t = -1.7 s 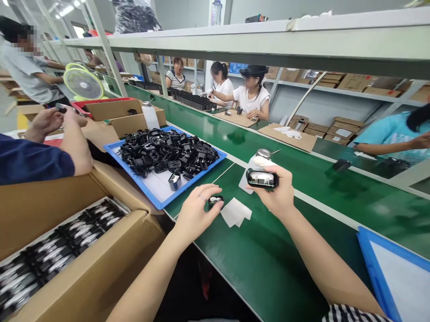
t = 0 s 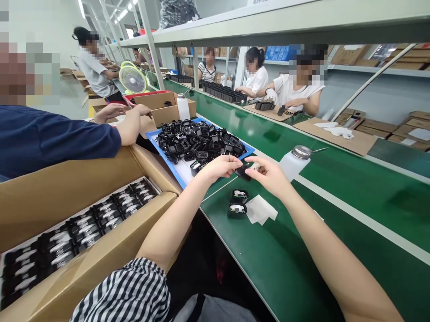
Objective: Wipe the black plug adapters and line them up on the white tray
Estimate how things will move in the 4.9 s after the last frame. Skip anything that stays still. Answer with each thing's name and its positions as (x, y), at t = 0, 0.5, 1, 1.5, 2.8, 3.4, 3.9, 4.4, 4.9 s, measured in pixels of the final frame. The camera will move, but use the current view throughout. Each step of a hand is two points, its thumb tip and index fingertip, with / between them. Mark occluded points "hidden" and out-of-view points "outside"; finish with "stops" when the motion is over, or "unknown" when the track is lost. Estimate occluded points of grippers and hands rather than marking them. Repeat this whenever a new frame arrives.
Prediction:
black plug adapter body: (240, 196) (240, 196) (239, 195) (242, 195) (253, 182) (248, 186) (243, 188) stops
black two-pin plug cap: (245, 170) (246, 189) (241, 191) (243, 191) (253, 178) (248, 180) (244, 182) stops
black two-pin plug cap: hidden hidden hidden hidden hidden hidden hidden (247, 182) (239, 206)
left hand: (242, 165)/(241, 166) (236, 176)/(238, 174) (238, 198)/(240, 188) (237, 202)/(234, 192) (241, 193)/(242, 183) (246, 192)/(245, 185) (214, 144)/(214, 142) (235, 185)/(240, 188) (235, 216)/(237, 201)
right hand: (247, 171)/(244, 161) (246, 183)/(251, 187) (243, 197)/(240, 190) (244, 197)/(241, 192) (247, 190)/(243, 186) (247, 188)/(248, 184) (253, 190)/(250, 179) (249, 184)/(241, 178) (240, 210)/(234, 200)

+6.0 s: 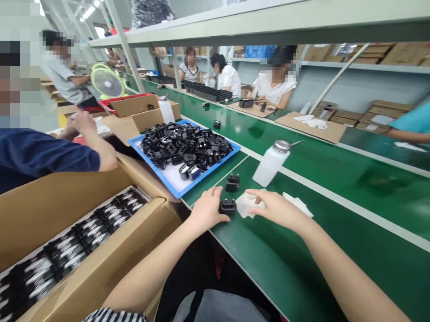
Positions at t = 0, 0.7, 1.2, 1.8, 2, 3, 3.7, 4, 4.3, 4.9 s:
black plug adapter body: (232, 186) (232, 183) (317, 242) (360, 213) (358, 215) (347, 212) stops
black plug adapter body: (228, 209) (231, 190) (311, 257) (357, 220) (356, 222) (352, 220) stops
black plug adapter body: (185, 172) (185, 172) (185, 172) (185, 172) (185, 172) (185, 172) (185, 172) (187, 168) (198, 169) (221, 194)
black plug adapter body: (193, 174) (193, 174) (193, 174) (193, 174) (193, 174) (193, 174) (193, 174) (194, 171) (207, 176) (228, 204)
black plug adapter body: (217, 124) (217, 124) (217, 124) (217, 124) (217, 124) (217, 124) (267, 148) (281, 144) (302, 138) (246, 212)
white tray with blue rim: hidden hidden outside outside outside (337, 246) stops
left hand: (228, 215)/(222, 186) (240, 199)/(233, 179) (321, 278)/(314, 211) outside/(326, 276) outside/(329, 281) unknown
right hand: (248, 208)/(245, 192) outside (318, 280)/(316, 231) (350, 223)/(362, 206) (342, 227)/(350, 209) unknown

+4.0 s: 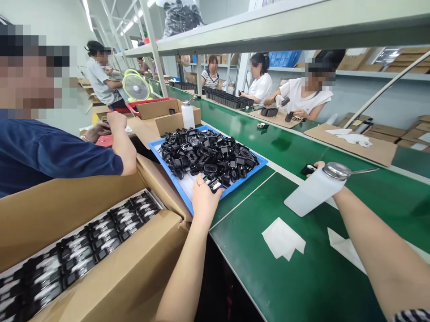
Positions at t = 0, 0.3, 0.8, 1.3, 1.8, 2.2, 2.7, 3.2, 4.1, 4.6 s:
black plug adapter body: (208, 182) (224, 188) (251, 223) (253, 226) (253, 226) (253, 226) (253, 226) (253, 226) (266, 220) (270, 212)
black plug adapter body: (216, 186) (235, 197) (259, 238) (265, 249) stops
black plug adapter body: (327, 164) (365, 162) (298, 267) (268, 268) stops
black two-pin plug cap: hidden hidden hidden hidden hidden hidden (254, 195) (247, 210) (278, 199) (275, 209)
white wiping cloth: (283, 239) (283, 239) (283, 239) (283, 239) (291, 234) (296, 235) (310, 251) stops
left hand: (221, 189)/(202, 173) (237, 201)/(220, 172) (257, 258)/(240, 203) unknown

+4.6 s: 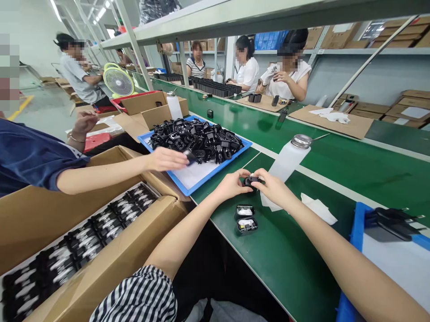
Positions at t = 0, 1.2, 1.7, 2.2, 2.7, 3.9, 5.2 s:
black two-pin plug cap: hidden hidden hidden hidden hidden (256, 178) (251, 206)
left hand: (253, 191)/(250, 175) (252, 192)/(245, 188) (248, 188)/(247, 183) (248, 188)/(247, 185) (245, 191)/(245, 182) (250, 189)/(257, 186) (248, 216)/(248, 203)
right hand: (253, 182)/(254, 180) (252, 186)/(249, 183) (253, 189)/(250, 181) (256, 190)/(254, 182) (255, 189)/(255, 184) (254, 176)/(251, 182) (255, 211)/(248, 201)

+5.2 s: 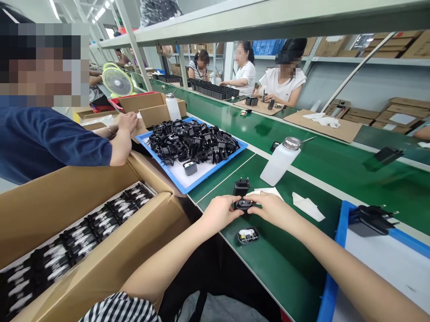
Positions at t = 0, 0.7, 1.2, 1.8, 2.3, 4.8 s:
black plug adapter body: (244, 207) (243, 207) (251, 204) (239, 199) stops
black plug adapter body: (247, 236) (247, 236) (247, 236) (247, 236) (247, 236) (255, 227)
black two-pin plug cap: (245, 203) (244, 203) (242, 199) (240, 194) hidden hidden
black two-pin plug cap: hidden hidden hidden hidden (244, 188) (256, 224)
right hand: (249, 208)/(242, 198) (249, 208)/(243, 204) (248, 208)/(245, 206) (252, 200)/(252, 190) (264, 198)/(254, 189) unknown

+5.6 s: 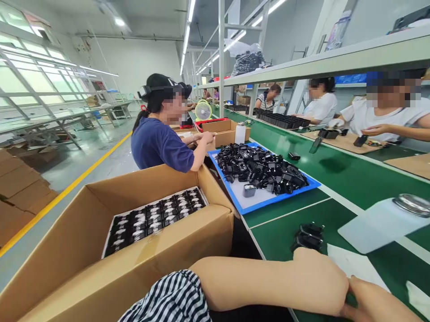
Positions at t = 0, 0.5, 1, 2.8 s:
black plug adapter body: (310, 233) (310, 233) (310, 233) outside
black plug adapter body: (308, 243) (308, 243) (308, 243) outside
black plug adapter body: (326, 292) (320, 283) (316, 279) outside
black two-pin plug cap: (328, 287) (322, 278) (319, 273) hidden
left hand: (330, 307)/(331, 299) (322, 294)/(314, 272) (300, 281)/(295, 242) outside

